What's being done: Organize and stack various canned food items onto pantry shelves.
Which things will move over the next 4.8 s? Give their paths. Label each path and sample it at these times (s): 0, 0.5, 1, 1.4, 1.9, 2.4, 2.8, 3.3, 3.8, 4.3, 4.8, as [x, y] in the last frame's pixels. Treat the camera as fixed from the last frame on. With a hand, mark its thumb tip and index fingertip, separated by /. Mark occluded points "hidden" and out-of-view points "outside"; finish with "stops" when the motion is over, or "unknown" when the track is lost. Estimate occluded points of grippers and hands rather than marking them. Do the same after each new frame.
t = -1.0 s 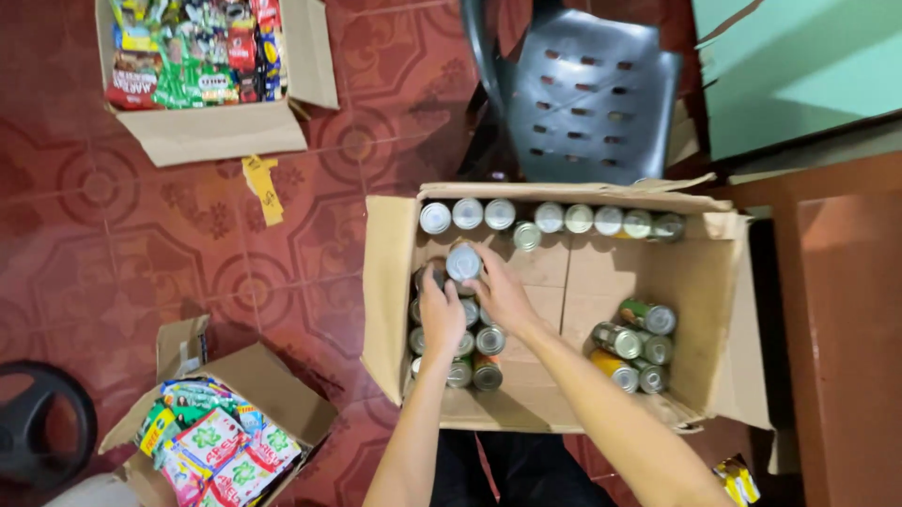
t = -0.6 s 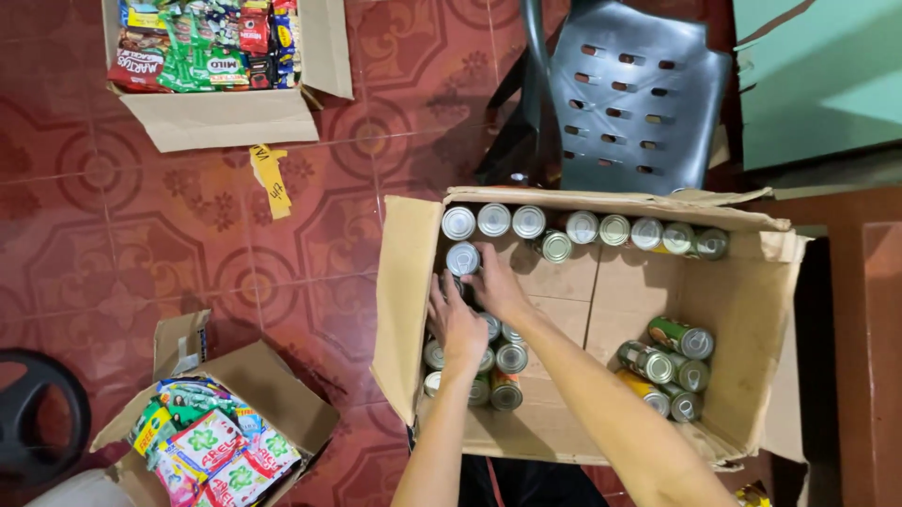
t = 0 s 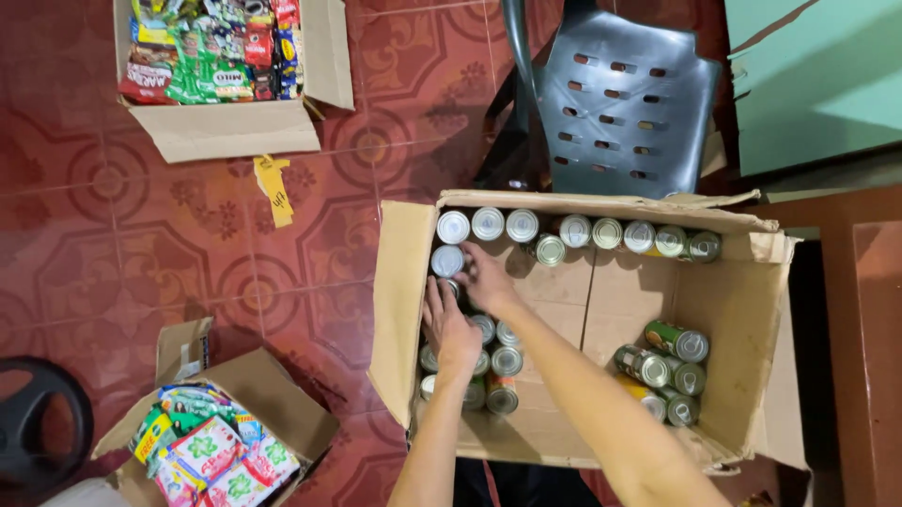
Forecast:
left hand: [465, 321]/[442, 281] [472, 337]/[450, 296] [528, 405]/[520, 374] outside/[678, 489] outside outside outside unknown
right hand: [455, 279]/[459, 246] [477, 299]/[482, 265] [546, 406]/[537, 380] outside outside outside outside outside unknown

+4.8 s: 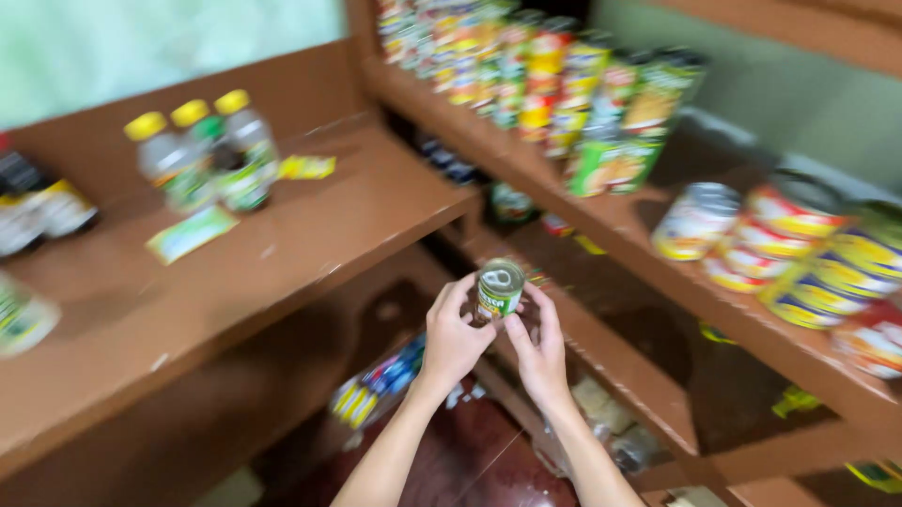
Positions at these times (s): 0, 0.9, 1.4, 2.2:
green Fresca tuna can: [498, 290] outside outside outside
left hand: [507, 317]/[479, 272] outside outside outside
right hand: [509, 319]/[522, 285] outside outside outside

